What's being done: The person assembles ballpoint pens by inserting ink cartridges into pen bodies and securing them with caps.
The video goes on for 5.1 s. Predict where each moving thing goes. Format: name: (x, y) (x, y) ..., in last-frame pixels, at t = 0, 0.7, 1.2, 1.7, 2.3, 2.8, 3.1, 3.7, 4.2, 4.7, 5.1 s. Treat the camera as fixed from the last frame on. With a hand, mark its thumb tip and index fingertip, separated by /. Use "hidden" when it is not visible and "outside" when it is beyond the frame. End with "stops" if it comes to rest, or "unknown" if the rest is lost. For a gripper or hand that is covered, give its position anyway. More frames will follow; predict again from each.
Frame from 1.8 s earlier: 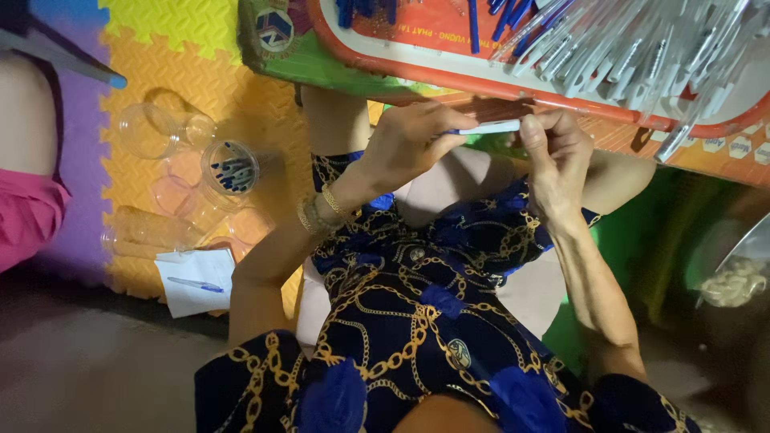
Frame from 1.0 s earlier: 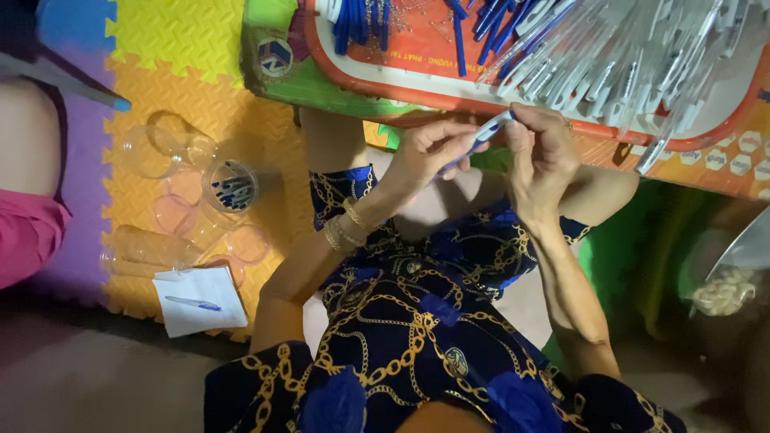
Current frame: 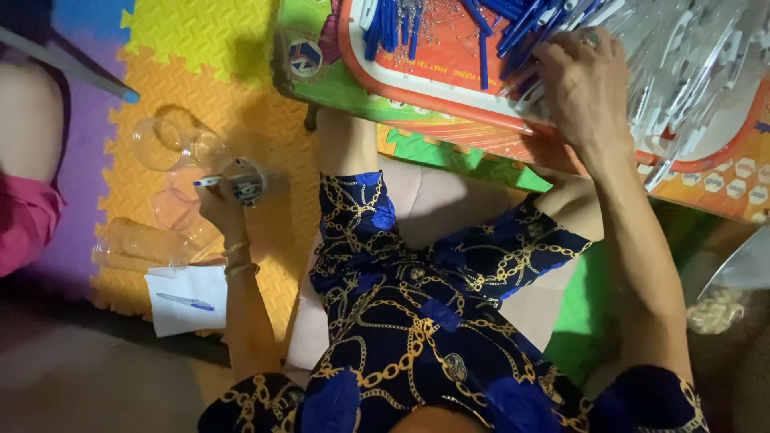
thin blue ink cartridge: hidden hidden outside (595, 42) (595, 45) (597, 50) (586, 57) (614, 79) (634, 83) (735, 70) (736, 68)
small metal spring: hidden hidden hidden (504, 53) (511, 56) (519, 62) (522, 67) (556, 80) (574, 78) (669, 55) (659, 62)
left hand: (218, 178)/(214, 184) (322, 72)/(324, 65) (464, 35)/(466, 38) (485, 51)/(499, 45) (497, 57)/(511, 48) (505, 64)/(517, 54) (510, 74)/(519, 61) (496, 63)/(492, 67) (524, 79)/(523, 66) (524, 69)/(527, 66) (518, 81)/(529, 67)
right hand: (533, 70)/(541, 47) outside outside (599, 36)/(601, 40) (593, 39)/(597, 41) (597, 49)/(598, 47) (569, 55)/(582, 54) (604, 72)/(613, 77) (628, 76)/(637, 84) (739, 66)/(743, 76) (740, 64)/(747, 71)

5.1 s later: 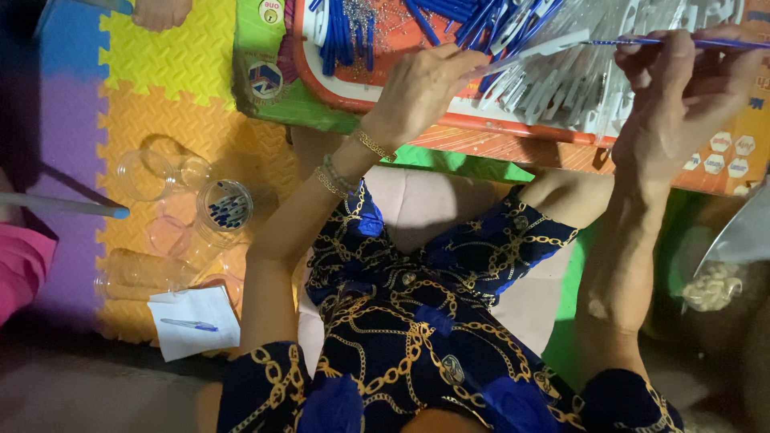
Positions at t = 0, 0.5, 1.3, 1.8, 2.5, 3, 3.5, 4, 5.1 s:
thin blue ink cartridge: (680, 41) (672, 35) (542, 32) hidden hidden hidden hidden hidden hidden
clear pen barrel with white clip: (517, 58) (513, 65) (500, 61) (404, 51) (376, 72) (410, 99) (415, 101) (415, 104) (421, 128)
blue pen plunger cap: hidden hidden hidden hidden (456, 62) (482, 68) (493, 84) (492, 83) (499, 103)
left hand: (476, 75)/(485, 59) (476, 76)/(482, 67) (463, 89)/(474, 74) (402, 79)/(406, 70) (372, 101)/(382, 106) (403, 115)/(406, 95) (408, 115)/(411, 88) (410, 116)/(413, 91) (419, 134)/(426, 117)
right hand: (681, 36)/(692, 42) (674, 27)/(682, 35) (582, 27)/(587, 15) (478, 48)/(477, 47) (470, 73)/(470, 80) (502, 83)/(487, 61) (524, 79)/(517, 78) (527, 72)/(523, 89) (507, 94)/(518, 95)

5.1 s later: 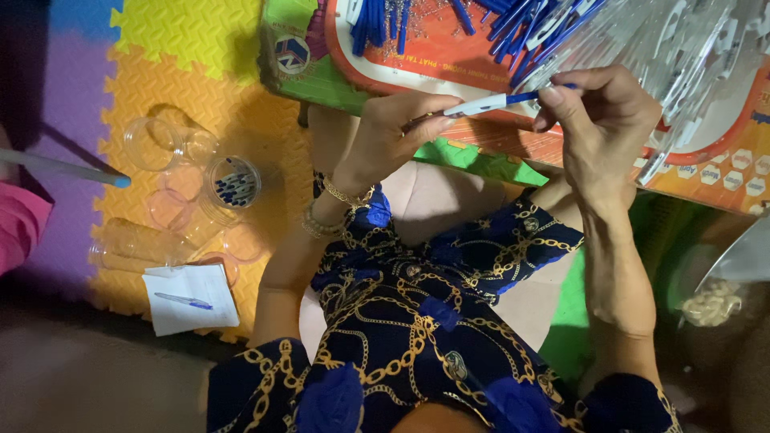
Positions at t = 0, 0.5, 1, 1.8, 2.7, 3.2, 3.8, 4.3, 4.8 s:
clear pen barrel with white clip: (451, 113) (451, 113) (452, 116) (459, 116) (461, 127) (464, 140) (466, 133) stops
blue pen plunger cap: (535, 94) (529, 92) (512, 105) (517, 104) (517, 119) (519, 123) (520, 127) stops
left hand: (448, 119)/(458, 102) (445, 119)/(459, 106) (449, 122)/(460, 107) (455, 126)/(464, 106) (461, 132)/(465, 113) (462, 146)/(471, 130) (467, 141)/(476, 122) (472, 136)/(479, 114) (464, 142)/(471, 121)
right hand: (546, 85)/(556, 87) (558, 78)/(551, 80) (522, 99)/(512, 91) (522, 98)/(526, 95) (524, 117)/(522, 110) (527, 127)/(520, 146) (531, 117)/(521, 143) (532, 113)/(528, 113) (517, 129)/(517, 125)

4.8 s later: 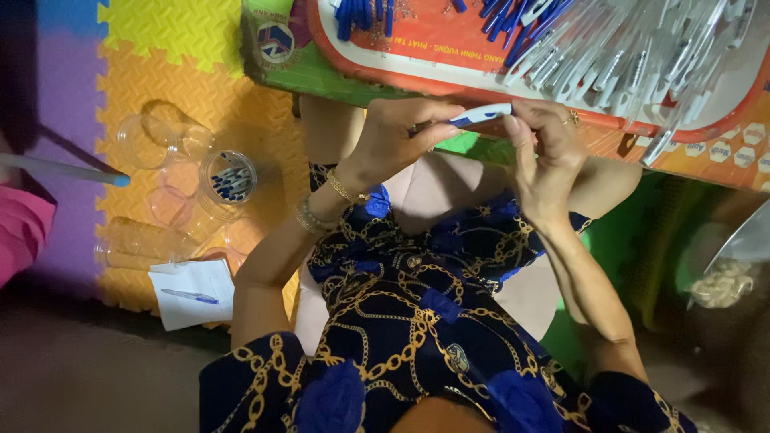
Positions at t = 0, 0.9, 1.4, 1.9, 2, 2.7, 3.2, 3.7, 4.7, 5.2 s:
clear pen barrel with white clip: (457, 119) (452, 122) (445, 121) (448, 122) (447, 123) (455, 126) (451, 131) (156, 168) hidden hidden
left hand: (457, 130)/(464, 108) (447, 122)/(466, 113) (444, 124)/(463, 106) (445, 127)/(461, 108) (446, 129)/(461, 108) (452, 132)/(465, 115) (454, 144)/(471, 120) (149, 167)/(156, 155) (266, 95)/(268, 76) outside
right hand: (513, 115)/(513, 110) (555, 113)/(554, 119) (567, 113)/(563, 125) (561, 104)/(570, 110) (554, 106)/(567, 115) (551, 119)/(549, 128) (519, 131)/(509, 116) (564, 49)/(567, 54) (524, 11)/(499, 20) (594, 9)/(593, 19)

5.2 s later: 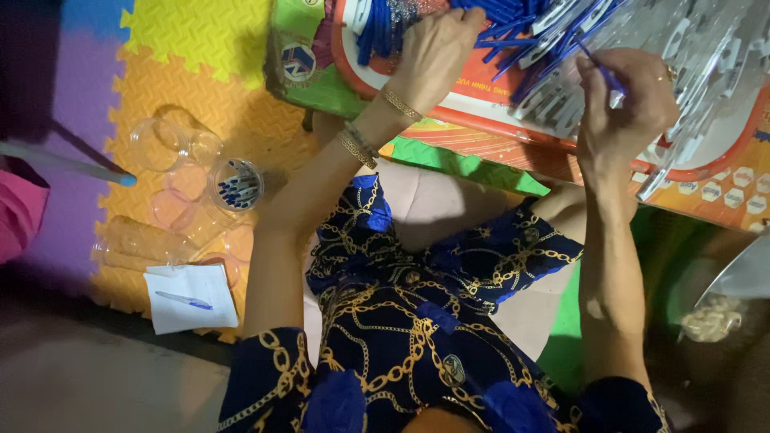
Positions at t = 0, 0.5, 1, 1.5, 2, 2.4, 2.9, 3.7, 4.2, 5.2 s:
thin blue ink cartridge: (603, 71) (604, 76) (562, 73) (568, 71) (575, 74) (571, 76) (571, 74) (588, 69) (493, 41) (521, 18)
left hand: (456, 29)/(466, 25) (441, 42)/(460, 27) (459, 47)/(464, 39) (479, 57)/(456, 29) (444, 37)/(451, 33) (443, 32)/(453, 34) (451, 37)/(456, 28) (458, 33)/(482, 27) (473, 35)/(482, 18) (415, 32)/(425, 18)
right hand: (597, 53)/(596, 62) (583, 68)/(586, 69) (557, 65)/(563, 66) (562, 63)/(566, 68) (567, 65)/(567, 73) (564, 68)/(564, 74) (563, 64)/(563, 70) (587, 63)/(583, 66) (482, 44)/(483, 42) (501, 25)/(502, 26)

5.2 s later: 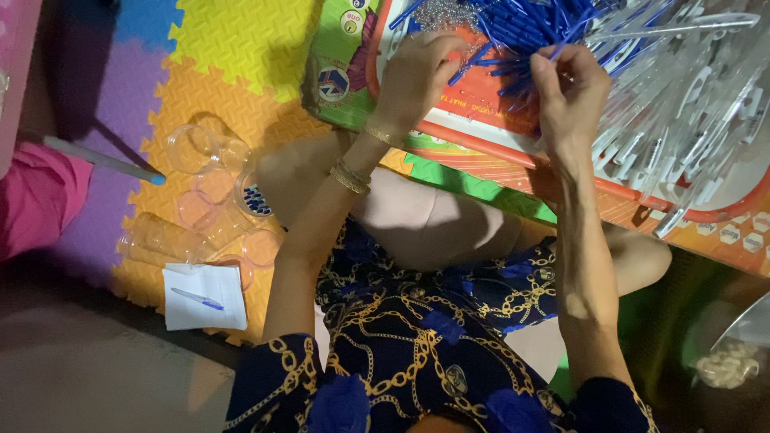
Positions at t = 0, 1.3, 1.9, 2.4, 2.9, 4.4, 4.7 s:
thin blue ink cartridge: (558, 53) (555, 78) (547, 79) (516, 76) (485, 30) hidden hidden
left hand: (454, 59)/(464, 47) (473, 89)/(484, 65) (477, 93)/(488, 69) (487, 105)/(505, 67) (492, 70)/(492, 72) (436, 119)/(450, 88) (453, 133)/(464, 96)
right hand: (539, 58)/(539, 59) (553, 70)/(550, 72) (543, 70)/(541, 74) (528, 81)/(542, 70) unknown

